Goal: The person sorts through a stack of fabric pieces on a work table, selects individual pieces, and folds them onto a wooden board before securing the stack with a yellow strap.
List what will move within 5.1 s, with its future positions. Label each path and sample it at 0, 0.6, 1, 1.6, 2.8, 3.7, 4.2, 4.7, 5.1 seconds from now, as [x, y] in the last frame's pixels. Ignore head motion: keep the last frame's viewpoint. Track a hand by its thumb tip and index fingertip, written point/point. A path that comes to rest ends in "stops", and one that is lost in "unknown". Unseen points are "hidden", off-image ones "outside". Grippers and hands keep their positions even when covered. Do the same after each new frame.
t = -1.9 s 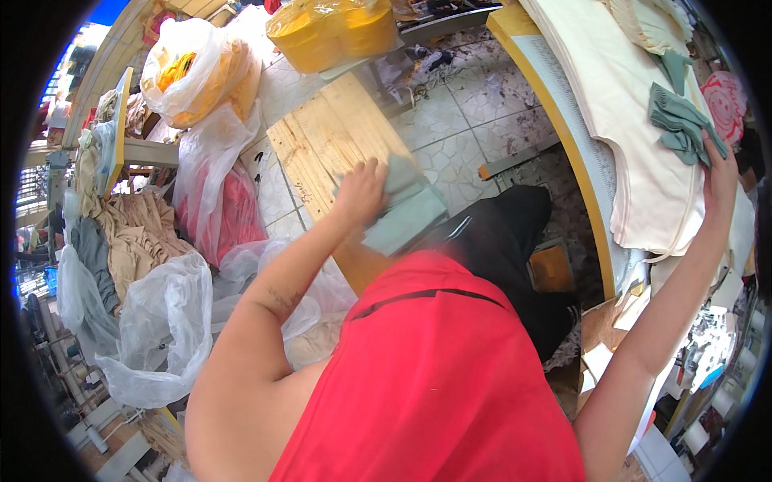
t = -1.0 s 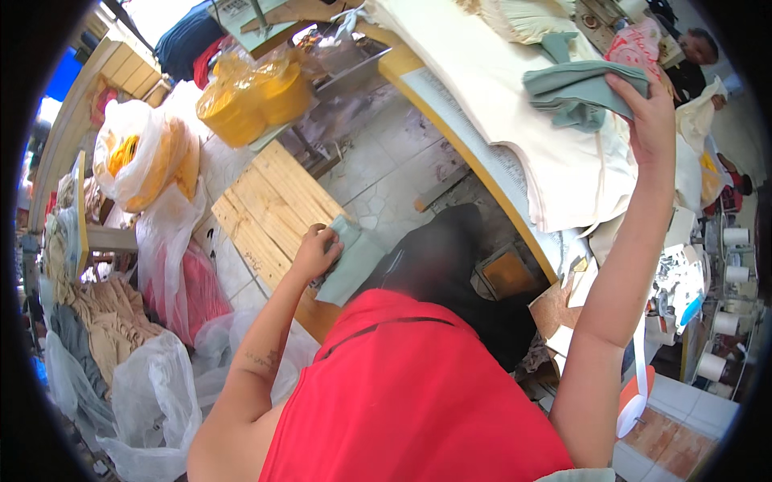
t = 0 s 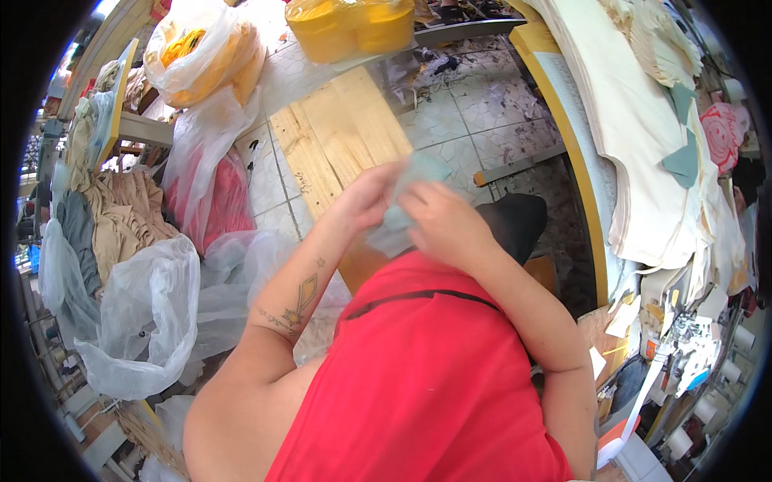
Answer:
bunch of green fabric pieces: [410, 190] [391, 194] [393, 188] [390, 194] [412, 207] [412, 207] hidden hidden hidden
green fabric piece: [682, 163] [682, 163] [682, 163] [682, 163] [678, 142] [462, 148] [397, 192] [401, 191] [409, 194]
left hand: [403, 157]/[424, 161] [375, 202]/[376, 193] [367, 189]/[364, 188] [361, 190]/[359, 191] [487, 164]/[488, 141] [442, 125]/[444, 124] [366, 201]/[360, 204] [361, 203]/[346, 200] [399, 160]/[388, 161]
right hand: [419, 219]/[415, 192] [415, 182]/[418, 176] [419, 167]/[429, 160] [418, 182]/[428, 171] [685, 145]/[687, 138] [477, 177]/[475, 169] [426, 178]/[432, 176] [451, 155]/[462, 161] [679, 104]/[687, 113]

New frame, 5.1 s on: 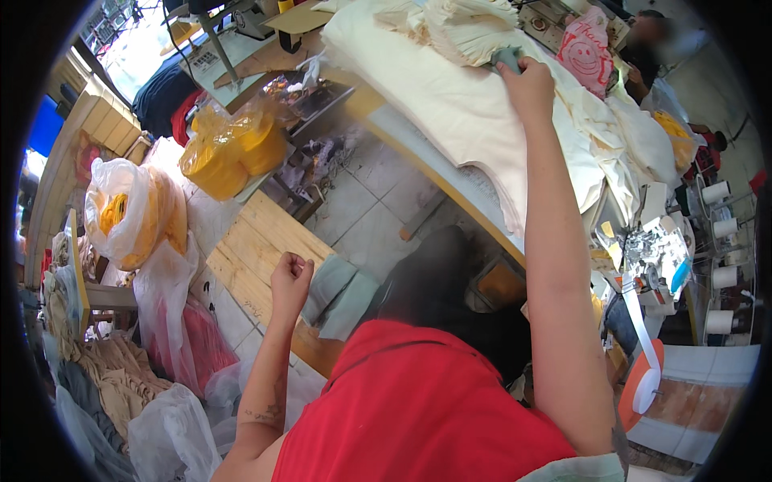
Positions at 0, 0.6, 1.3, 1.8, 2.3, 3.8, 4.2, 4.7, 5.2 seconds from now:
green fabric piece: [508, 59] [502, 59] [375, 195] [339, 245] [351, 311] stops
white strap with yellow tag: hidden hidden [499, 95] [499, 95] [499, 95] [599, 157] [593, 206] [320, 236] [261, 293]
left hand: [310, 263]/[302, 268] [403, 221]/[396, 221] [358, 167]/[363, 161] [353, 267]/[347, 249] [339, 337]/[334, 333] [466, 68]/[481, 47] [561, 252]/[558, 242] [245, 261]/[253, 272] [253, 317]/[245, 316]
right hand: [508, 65]/[521, 66] [511, 61]/[519, 59] [402, 209]/[405, 199] [344, 238]/[349, 226] [369, 289]/[373, 280] [595, 160]/[593, 155] [586, 215]/[581, 187] [383, 233]/[376, 227] [322, 223]/[325, 212]

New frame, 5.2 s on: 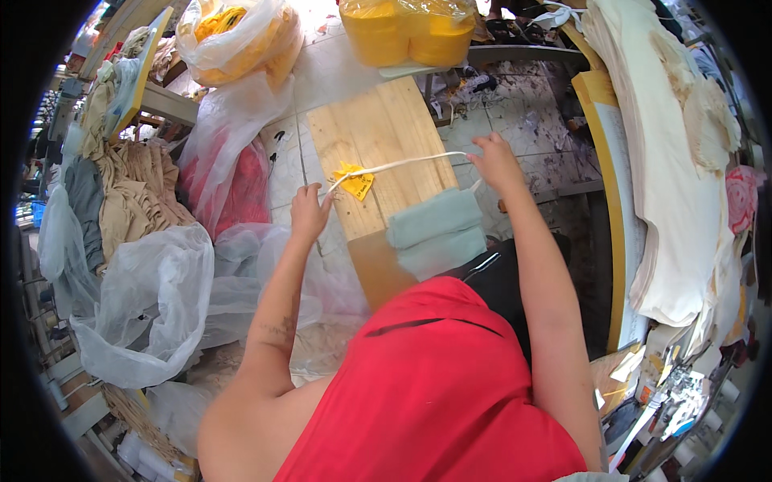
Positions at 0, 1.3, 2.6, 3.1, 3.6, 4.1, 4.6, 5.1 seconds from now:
green fabric piece: [433, 217] [369, 180] [370, 168] hidden hidden hidden hidden hidden
green fabric piece: [443, 251] [433, 251] [407, 166] hidden hidden hidden hidden hidden
stack of folded green fabric: [434, 219] [376, 182] [369, 160] [369, 160] [369, 160] [369, 160] [369, 160] [376, 151]
stack of folded green fabric: [443, 253] [436, 250] [407, 151] stops
white strap with yellow tag: [359, 178] [409, 160] [340, 179] [351, 173] [360, 160] [378, 159] [373, 160] [381, 155]
left hand: [331, 195]/[321, 189] [374, 166]/[371, 160] [288, 193]/[294, 210] [404, 176]/[409, 159] [401, 160]/[404, 157] [395, 162]/[398, 157] [360, 171]/[351, 176] [365, 156]/[360, 150]
right hand: [471, 154]/[477, 144] [453, 259]/[463, 218] [447, 155]/[446, 148] [412, 171]/[412, 173] [414, 166]/[413, 165] [406, 151]/[399, 149] [428, 153]/[432, 156] [410, 140]/[414, 145]

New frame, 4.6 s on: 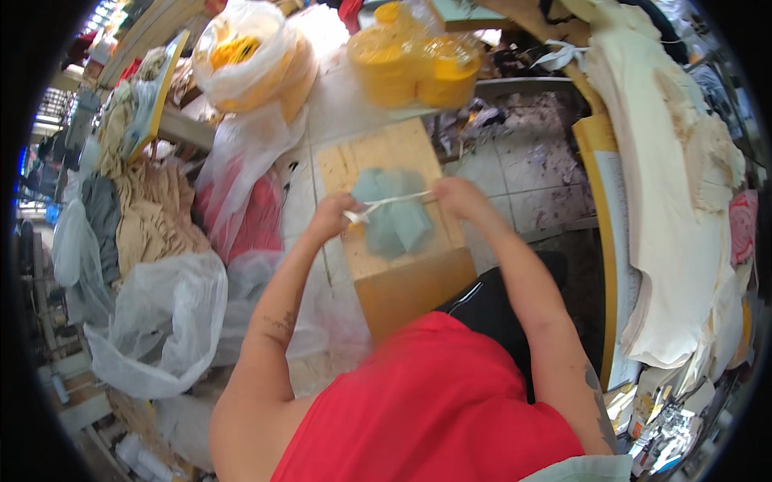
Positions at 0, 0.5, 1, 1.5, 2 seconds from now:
stack of folded green fabric: [379, 213] [375, 206] [389, 244] [387, 245] [390, 256]
stack of folded green fabric: [411, 211] [400, 205] [413, 230] [424, 230] [429, 280]
white strap with yellow tag: [376, 206] [383, 202] [405, 219] [402, 223] [418, 233]
left hand: [365, 215]/[356, 219] [369, 201]/[365, 195] [397, 233]/[390, 227] [430, 242]/[430, 247] [413, 258]/[410, 252]
right hand: [429, 199]/[433, 202] [412, 187]/[415, 192] [435, 241]/[452, 247] [433, 251]/[433, 252] [415, 247]/[416, 248]

